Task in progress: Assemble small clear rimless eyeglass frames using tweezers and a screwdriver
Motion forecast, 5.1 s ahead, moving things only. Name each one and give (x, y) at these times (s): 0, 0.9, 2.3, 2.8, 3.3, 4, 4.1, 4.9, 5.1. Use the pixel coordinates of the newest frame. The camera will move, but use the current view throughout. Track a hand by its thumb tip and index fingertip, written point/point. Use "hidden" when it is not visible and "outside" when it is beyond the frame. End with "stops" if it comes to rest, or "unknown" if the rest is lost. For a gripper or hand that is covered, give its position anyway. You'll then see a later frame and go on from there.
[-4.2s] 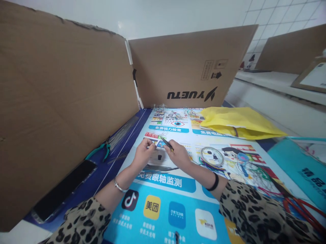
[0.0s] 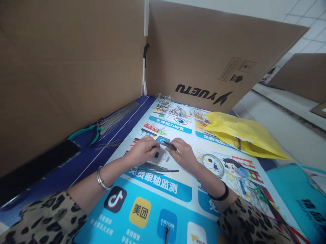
small dark pliers with yellow-black handles: (172, 146) (167, 144) (168, 146) stops
left hand: (156, 148)/(159, 150) (157, 150)/(160, 152) (152, 144)/(154, 147) (151, 144)/(152, 147) (149, 145)/(150, 149) (150, 145)/(150, 149) (150, 146)/(150, 149) (151, 146)/(153, 149) (151, 146)/(154, 148)

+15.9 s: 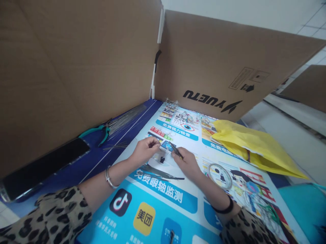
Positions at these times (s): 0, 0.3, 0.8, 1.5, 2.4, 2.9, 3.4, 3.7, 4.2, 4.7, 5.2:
small dark pliers with yellow-black handles: (176, 150) (174, 151) (170, 155) (171, 156) (170, 156) (170, 157) (169, 157) (171, 157) (172, 156) (172, 156) (176, 151)
small clear eyeglass frame piece with thin wire: (161, 144) (160, 144) (161, 147) (163, 149) (162, 149) (163, 150) (163, 151) (162, 149) (163, 147) (164, 149) (162, 143)
left hand: (160, 145)/(159, 148) (159, 144)/(159, 146) (159, 145)/(159, 148) (161, 148)/(164, 151) (160, 148)/(162, 151) (161, 149)/(161, 152) (161, 150)/(163, 153) (162, 147)/(161, 151) (161, 147)/(164, 144) (160, 148)/(165, 149) (160, 143)/(161, 145)
right hand: (173, 153)/(173, 156) (172, 154)/(173, 157) (170, 158)/(170, 157) (171, 159)/(169, 156) (170, 159)/(169, 157) (170, 160)/(169, 157) (170, 161)/(168, 158) (170, 160)/(169, 159) (170, 159)/(167, 158) (170, 159)/(167, 159) (172, 153)/(171, 153)

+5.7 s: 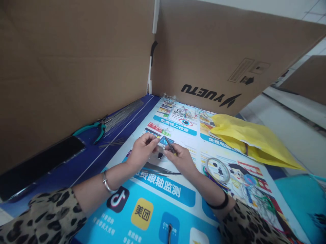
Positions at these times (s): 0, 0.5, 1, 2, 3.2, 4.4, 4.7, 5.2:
small clear eyeglass frame piece with thin wire: (159, 142) (162, 146) (164, 147) (164, 146) (162, 148) (157, 144) (157, 144) (160, 147)
left hand: (159, 139)/(157, 144) (161, 142)/(157, 147) (162, 146)/(161, 149) (161, 148)/(162, 151) (160, 145)/(159, 151) (157, 138)/(158, 143) (156, 136)/(156, 142) (158, 138)/(158, 144)

